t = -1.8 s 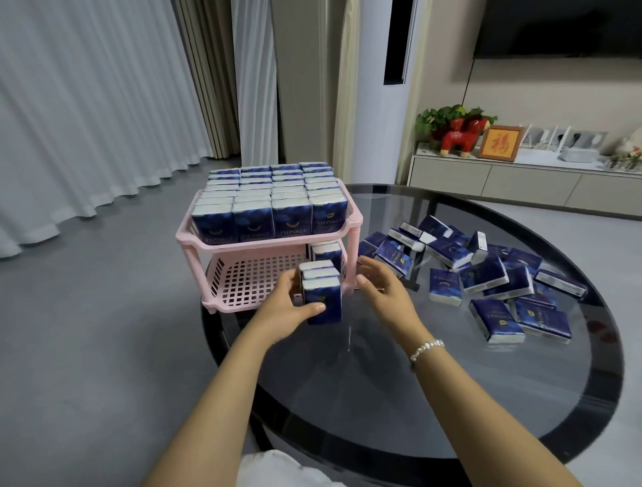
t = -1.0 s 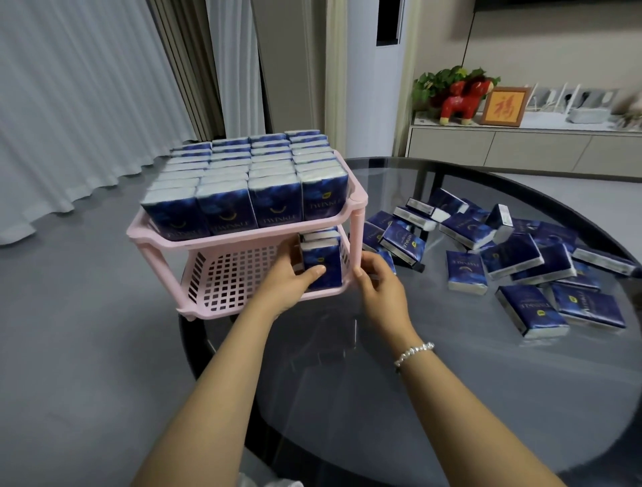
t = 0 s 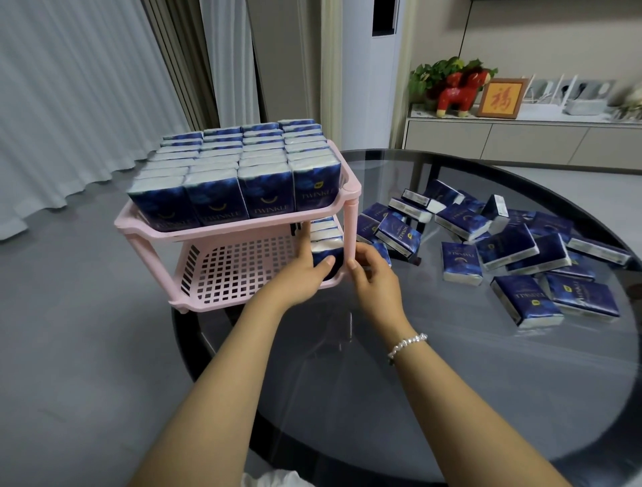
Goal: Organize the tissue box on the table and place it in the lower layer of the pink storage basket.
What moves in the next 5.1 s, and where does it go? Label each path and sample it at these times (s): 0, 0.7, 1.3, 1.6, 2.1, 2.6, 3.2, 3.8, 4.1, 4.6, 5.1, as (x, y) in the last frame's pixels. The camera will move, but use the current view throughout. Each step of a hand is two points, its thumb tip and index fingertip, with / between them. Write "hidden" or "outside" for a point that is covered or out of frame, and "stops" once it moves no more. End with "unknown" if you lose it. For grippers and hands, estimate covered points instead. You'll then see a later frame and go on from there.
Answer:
blue tissue pack: (380, 253) (380, 253) (380, 253) (380, 253) (397, 273) (416, 310) (389, 279) (388, 291) (420, 303) (445, 314) (415, 294)
blue tissue pack: (397, 234) (397, 234) (397, 234) (397, 234) (397, 234) (397, 234) (397, 231) (422, 248) (451, 272) (431, 296) (408, 282)
left hand: (330, 254)/(305, 214) (315, 266)/(309, 268) (328, 264)/(303, 251) (347, 276)/(335, 281) (370, 285)/(357, 283) (400, 298)/(390, 293) (382, 275)/(379, 267) (377, 279)/(370, 264) (398, 287)/(394, 276) (438, 300)/(422, 289) (412, 281)/(397, 273)
right hand: (350, 261)/(343, 246) (353, 264)/(346, 247) (359, 269)/(364, 250) (390, 263)/(384, 243) (398, 283)/(398, 266) (424, 317)/(410, 276) (399, 242)/(413, 241) (437, 240)/(448, 223) (466, 242)/(459, 238) (472, 262)/(456, 256) (460, 263)/(486, 266)

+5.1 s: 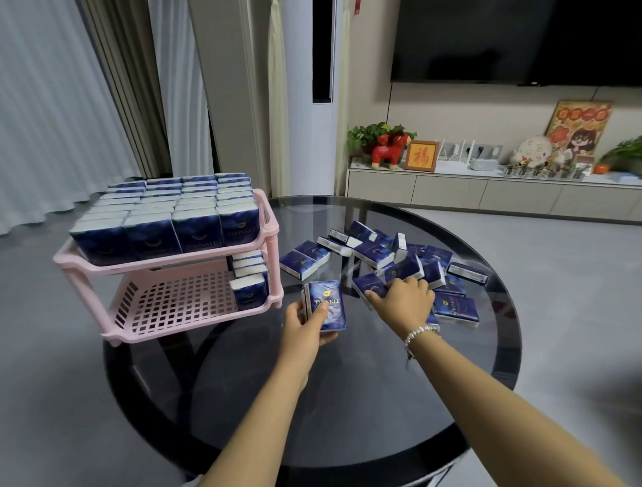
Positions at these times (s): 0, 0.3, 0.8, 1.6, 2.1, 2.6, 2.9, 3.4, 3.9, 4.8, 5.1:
blue tissue pack: (320, 310) (313, 308) (310, 315) (330, 317) (330, 318) (308, 318) (319, 321) (308, 316) (249, 315) (223, 314) (186, 286)
blue tissue pack: (326, 305) (318, 302) (314, 310) (335, 316) (335, 315) (314, 315) (324, 320) (313, 314) (258, 322) (235, 321) (198, 293)
blue tissue pack: (371, 288) (358, 290) (371, 307) (343, 313) (343, 314) (322, 315) (332, 319) (316, 314) (263, 335) (239, 332) (202, 302)
blue tissue pack: (429, 321) (429, 321) (429, 321) (429, 321) (405, 314) (379, 330) (360, 325) (320, 314) (251, 366) (236, 359) (201, 327)
left hand: (324, 303)/(315, 297) (318, 301)/(308, 295) (312, 305)/(299, 281) (342, 310)/(327, 287) (341, 309)/(322, 288) (320, 309)/(301, 288) (341, 309)/(318, 285) (320, 311)/(325, 286) (272, 368)/(234, 308) (254, 373)/(224, 306) (215, 339)/(186, 286)
right hand: (367, 287)/(389, 289) (358, 294)/(366, 278) (375, 282)/(366, 269) (389, 293)/(395, 282) (385, 329)/(405, 315) (389, 307)/(393, 293) (366, 292)/(356, 289) (333, 297)/(334, 283) (276, 374)/(264, 307) (260, 361)/(245, 304) (235, 317)/(238, 288)

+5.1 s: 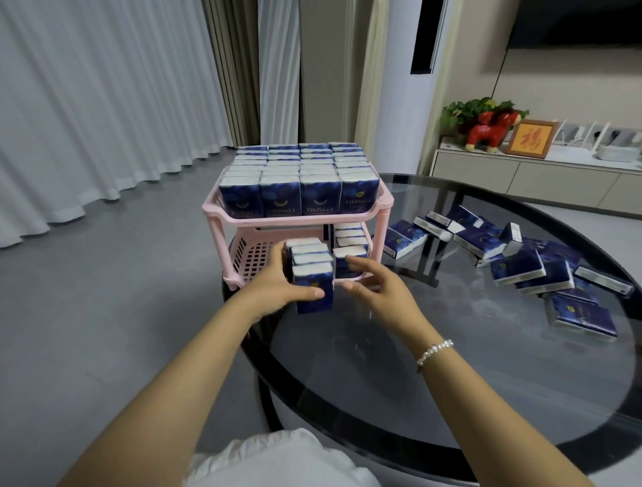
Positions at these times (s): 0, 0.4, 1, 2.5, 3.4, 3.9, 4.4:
blue tissue pack: (304, 247) (305, 227) hidden hidden hidden hidden hidden
blue tissue pack: (309, 255) (306, 233) hidden hidden hidden hidden hidden
blue tissue pack: (312, 264) (308, 240) hidden hidden hidden hidden hidden
blue tissue pack: (314, 286) (310, 258) (314, 241) (316, 246) stops
blue tissue pack: (432, 228) (432, 228) (432, 228) (432, 228) (436, 232) (462, 272) (446, 308)
blue tissue pack: (408, 232) (408, 232) (408, 232) (408, 232) (404, 228) (422, 273) (414, 326)
blue tissue pack: (395, 244) (395, 244) (395, 244) (395, 244) (382, 243) (402, 296) (400, 354)
left hand: (323, 299)/(295, 247) (318, 260)/(287, 225) (319, 244)/(307, 226) (407, 263)/(407, 261) (438, 225)/(425, 223) (473, 270)/(450, 262) (407, 311)/(407, 285)
right hand: (343, 282)/(345, 256) (355, 283)/(353, 277) (352, 283)/(352, 276) (439, 270)/(436, 263) (464, 264)/(468, 256) (484, 274)/(474, 266) (451, 316)/(448, 307)

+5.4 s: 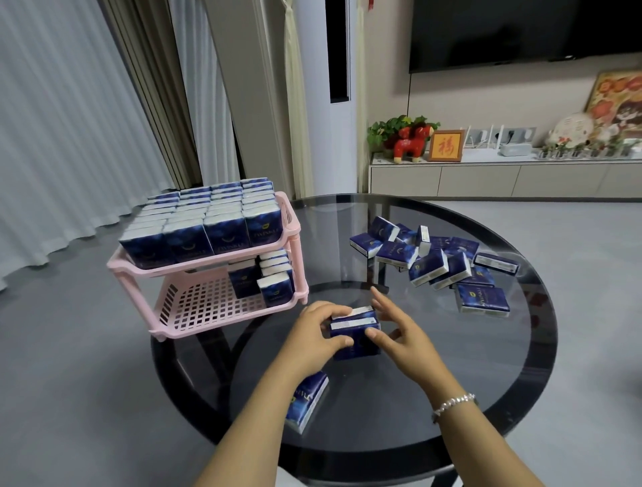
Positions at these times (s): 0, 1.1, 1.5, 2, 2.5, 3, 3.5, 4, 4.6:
blue tissue pack: (353, 315) (362, 312) (352, 311) (351, 309) (351, 312) (294, 306) (220, 291) (232, 273) (234, 272)
blue tissue pack: (354, 333) (358, 332) (364, 326) (353, 320) (352, 321) (303, 312) (242, 295) (248, 278) (250, 278)
blue tissue pack: (306, 401) (317, 356) (340, 341) (355, 342) (353, 340) (305, 329) (245, 304) (247, 291) (254, 295)
left hand: (351, 340)/(354, 309) (321, 343)/(304, 327) (337, 342)/(328, 310) (354, 347)/(335, 291) (353, 352)/(341, 307) (309, 344)/(292, 298) (246, 320)/(223, 285) (248, 297)/(235, 281) (253, 303)/(236, 294)
right hand: (364, 327)/(369, 289) (370, 324)/(371, 300) (364, 325)/(360, 306) (357, 337)/(350, 299) (357, 348)/(361, 302) (311, 337)/(311, 292) (235, 316)/(231, 270) (236, 289)/(227, 259) (242, 294)/(235, 259)

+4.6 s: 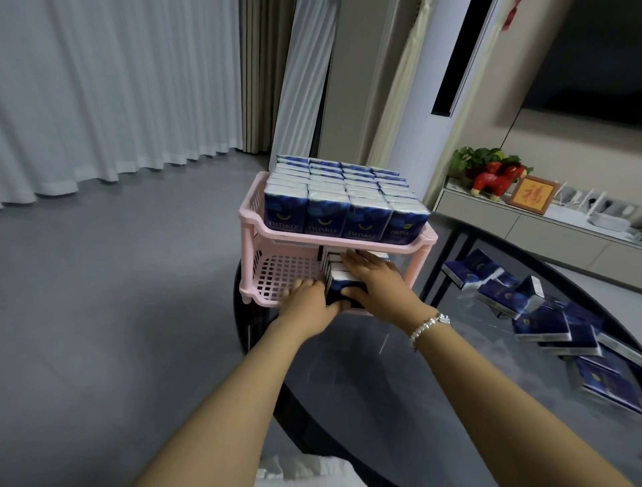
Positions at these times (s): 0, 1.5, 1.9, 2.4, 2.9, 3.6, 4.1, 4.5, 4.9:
blue tissue pack: (461, 274) (454, 267) (447, 273) (412, 309) (405, 333) (404, 332) (410, 328) (393, 339) (389, 339)
blue tissue pack: (483, 265) (491, 266) (491, 272) (464, 299) (466, 312) (455, 313) (437, 314) (452, 300) (413, 334)
pile of blue tissue packs: (558, 328) (553, 333) (548, 337) (544, 378) (569, 416) (555, 416) stops
left hand: (345, 297)/(323, 280) (541, 280)/(520, 265) (529, 286)/(514, 282) (499, 316)/(485, 314) (507, 335)/(485, 313) (410, 336)/(371, 318) (411, 330)/(398, 306) (394, 318)/(388, 311) (393, 306)/(399, 307)
right hand: (342, 285)/(342, 246) (550, 298)/(554, 289) (547, 299)/(542, 290) (526, 335)/(512, 314) (533, 354)/(519, 328) (468, 305)/(472, 309) (447, 316)/(452, 301) (466, 294)/(476, 279) (419, 314)/(414, 286)

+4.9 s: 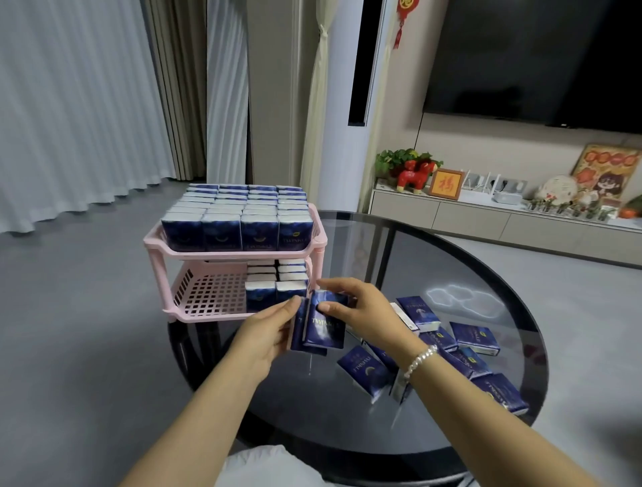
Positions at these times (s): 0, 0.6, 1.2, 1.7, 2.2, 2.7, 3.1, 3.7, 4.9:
blue tissue pack: (302, 327) (299, 325) (292, 320) (283, 325) (282, 325) (294, 313) (292, 312) (231, 294) hidden
blue tissue pack: (326, 319) (307, 321) (301, 317) (292, 320) (292, 321) (299, 324) (298, 321) (234, 303) hidden
blue tissue pack: (357, 319) (357, 319) (351, 312) (338, 294) (307, 316) (305, 344) (306, 341) (241, 317) (233, 274)
left hand: (301, 299)/(307, 299) (306, 314)/(303, 304) (298, 309)/(297, 300) (290, 311)/(288, 305) (293, 306)/(286, 303) (297, 352)/(289, 304) (309, 356)/(283, 304) (235, 336)/(228, 303) (217, 302)/(214, 306)
right hand: (318, 301)/(315, 279) (348, 293)/(345, 287) (340, 311)/(339, 295) (341, 289)/(349, 288) (308, 315)/(319, 325) (307, 347)/(289, 293) (309, 343)/(289, 296) (235, 327)/(225, 287) (225, 278)/(225, 257)

